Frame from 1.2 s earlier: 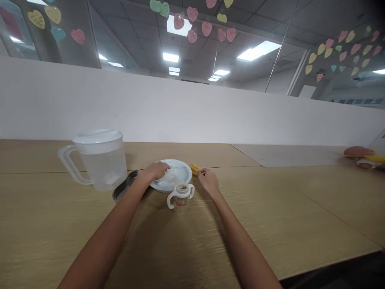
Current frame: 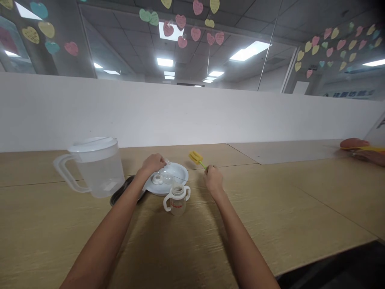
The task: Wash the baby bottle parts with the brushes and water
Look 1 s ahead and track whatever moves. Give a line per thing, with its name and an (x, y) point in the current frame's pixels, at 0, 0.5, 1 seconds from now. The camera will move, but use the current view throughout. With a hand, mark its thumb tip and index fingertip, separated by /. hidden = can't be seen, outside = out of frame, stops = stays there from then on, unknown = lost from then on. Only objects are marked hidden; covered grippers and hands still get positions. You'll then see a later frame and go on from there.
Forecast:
yellow sponge brush with green handle: (202, 164) (183, 156) (181, 161)
clear baby bottle nipple: (167, 163) (165, 151) (165, 152)
left hand: (165, 165)/(164, 167) (167, 150)/(169, 154) (167, 153)/(165, 155)
right hand: (208, 172)/(206, 172) (191, 168)/(187, 164) (190, 171)/(186, 169)

